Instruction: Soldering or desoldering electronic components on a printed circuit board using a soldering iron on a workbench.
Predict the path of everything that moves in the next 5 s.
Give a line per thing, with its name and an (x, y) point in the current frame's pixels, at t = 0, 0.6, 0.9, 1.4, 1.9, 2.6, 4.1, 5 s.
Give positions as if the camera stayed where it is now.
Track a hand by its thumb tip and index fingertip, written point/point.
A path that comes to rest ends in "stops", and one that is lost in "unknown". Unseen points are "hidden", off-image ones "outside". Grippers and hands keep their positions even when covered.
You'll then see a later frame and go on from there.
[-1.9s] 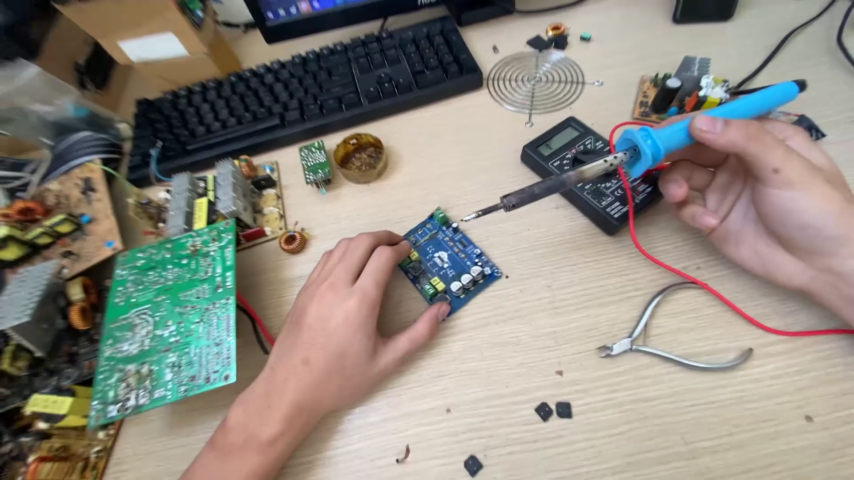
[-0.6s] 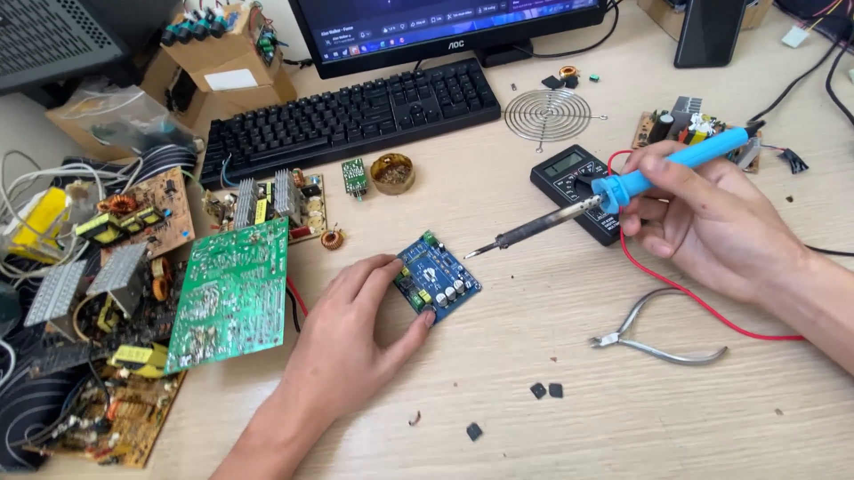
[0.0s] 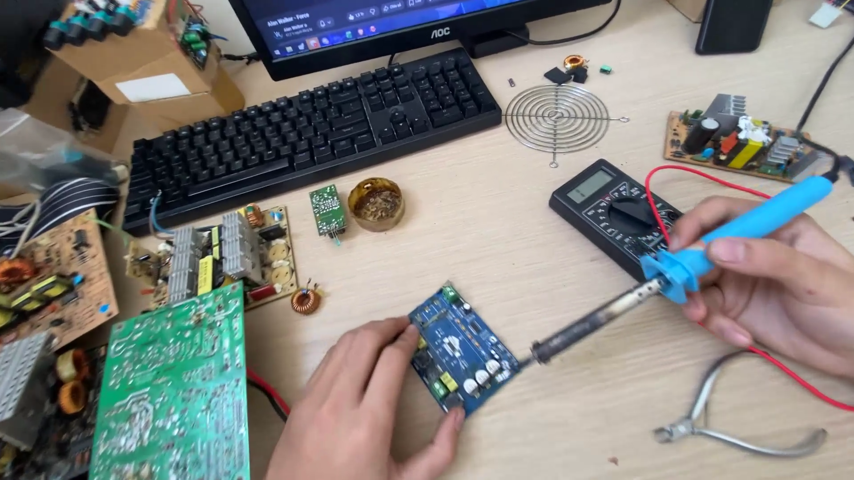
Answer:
blue-handled soldering iron: (664, 280) (705, 368) (735, 358) (721, 316) (726, 333) (679, 313) (667, 304) (675, 305)
blue circuit board: (458, 348) (458, 348) (458, 348) (458, 348) (458, 348) (458, 348) (444, 309) (444, 309)
black digital multimeter: (619, 217) (647, 242) (674, 212) (653, 162) stops
left hand: (458, 406)/(418, 331) (415, 360)/(423, 346) (427, 364)/(391, 296) (435, 334)/(404, 271) (445, 363)/(409, 285) (450, 364)/(406, 286) (453, 366)/(404, 297) (430, 358)/(406, 301)
right hand: (712, 251)/(680, 250) (733, 344)/(713, 322) (762, 313)/(768, 323) (761, 270)/(741, 261) (770, 341)/(747, 276) (723, 280)/(700, 264) (724, 276)/(687, 258) (723, 269)/(696, 259)

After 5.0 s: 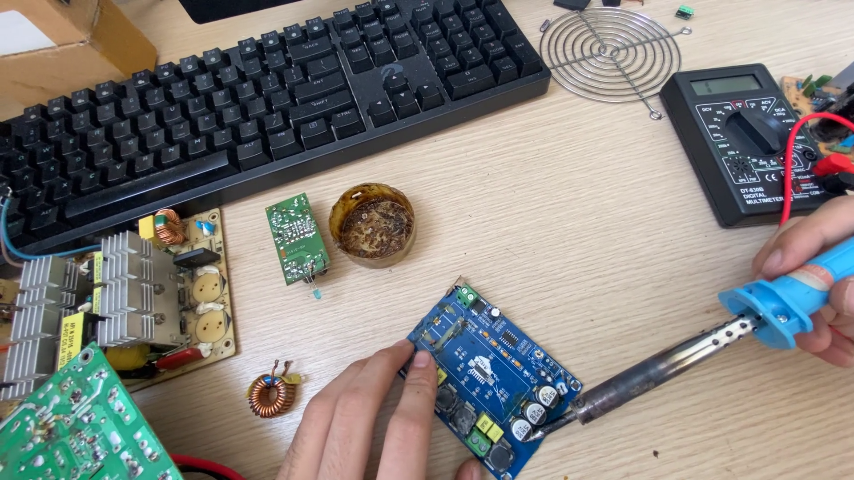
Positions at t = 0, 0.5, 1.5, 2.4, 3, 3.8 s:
left hand: (473, 449)/(425, 353) (463, 458)/(451, 388) (417, 416)/(446, 430) (466, 426)/(480, 425) (487, 453)/(487, 438) (528, 417)/(461, 402)
right hand: (829, 280)/(775, 261) (818, 282)/(780, 263) (822, 285)/(771, 262) (836, 279)/(780, 259) (845, 275)/(784, 256) (846, 277)/(784, 257)

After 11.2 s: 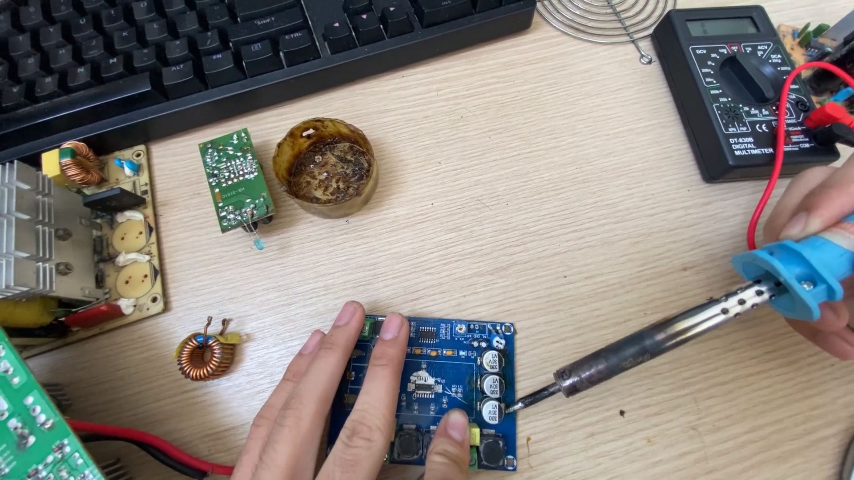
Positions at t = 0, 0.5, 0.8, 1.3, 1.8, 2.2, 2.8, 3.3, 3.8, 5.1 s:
blue-handled soldering iron: (766, 288) (765, 286) (766, 288) (766, 286) (764, 287) (757, 286) (756, 281) (752, 280) (766, 267) (747, 232)
left hand: (442, 403)/(395, 326) (440, 405)/(396, 324) (439, 406)/(395, 326) (440, 404)/(396, 327) (439, 405)/(395, 327) (436, 405)/(395, 327) (438, 402)/(399, 325) (435, 403)/(399, 322) (431, 417)/(398, 323) (421, 466)/(449, 435)
right hand: (818, 303)/(790, 233) (806, 309)/(797, 223) (831, 259)/(793, 228) (843, 238)/(794, 230) (852, 238)/(794, 234) outside/(791, 231) (853, 239)/(794, 226) (851, 237)/(790, 228) (799, 227)/(822, 271) (803, 228)/(771, 192)

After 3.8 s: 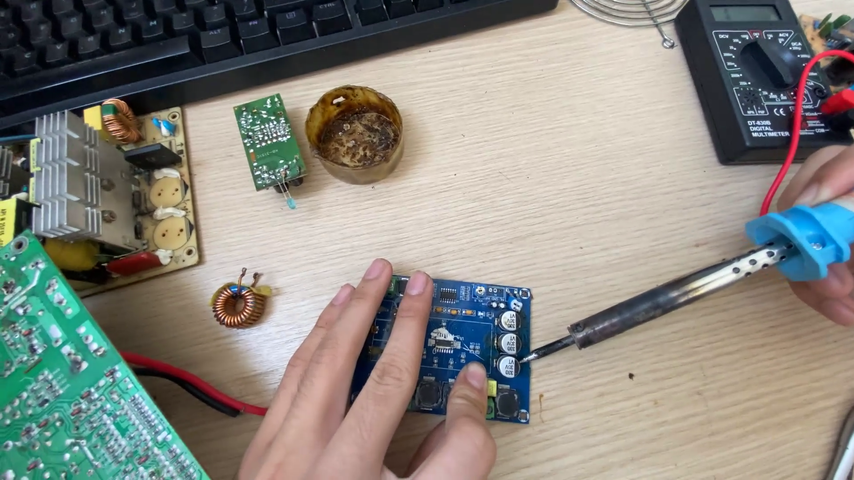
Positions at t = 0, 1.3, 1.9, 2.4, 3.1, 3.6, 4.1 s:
blue-handled soldering iron: (777, 251) (760, 217) (760, 229) (757, 233) (755, 233) (754, 230) (738, 251)
left hand: (448, 372)/(422, 280) (441, 411)/(468, 384) (452, 390)/(472, 368) (457, 383)/(465, 370) (450, 383)/(465, 370) (446, 385)/(469, 368) (448, 383)/(470, 362)
right hand: (812, 211)/(832, 255) (816, 213)/(786, 178) outside/(795, 181) (851, 199)/(797, 178) (851, 198)/(804, 185) (840, 194)/(794, 183) (841, 228)/(778, 206)

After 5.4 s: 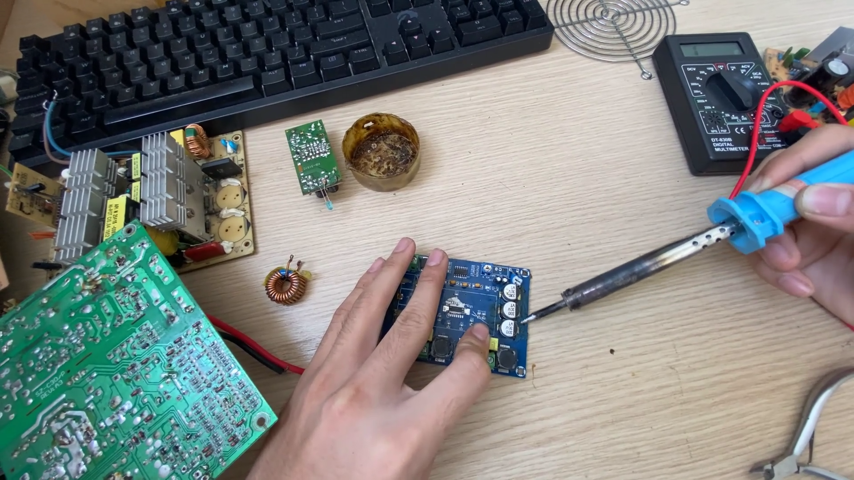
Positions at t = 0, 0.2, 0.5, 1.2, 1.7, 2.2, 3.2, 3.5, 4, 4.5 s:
blue-handled soldering iron: (731, 228) (729, 226) (729, 233) (729, 236) (729, 231) (733, 235) (725, 240) (716, 244) stops
left hand: (455, 354)/(474, 336) (455, 354)/(474, 336) (455, 352)/(474, 334) (455, 357)/(474, 339) (455, 354)/(474, 336) (451, 355)/(479, 335) (458, 336)/(439, 259) (459, 339)/(440, 256) stops
right hand: (808, 194)/(762, 192) (805, 196)/(762, 190) (805, 201)/(761, 196) (803, 202)/(757, 196) (803, 198)/(757, 193) (808, 200)/(761, 196) (803, 202)/(751, 203) (796, 211)/(744, 205) stops

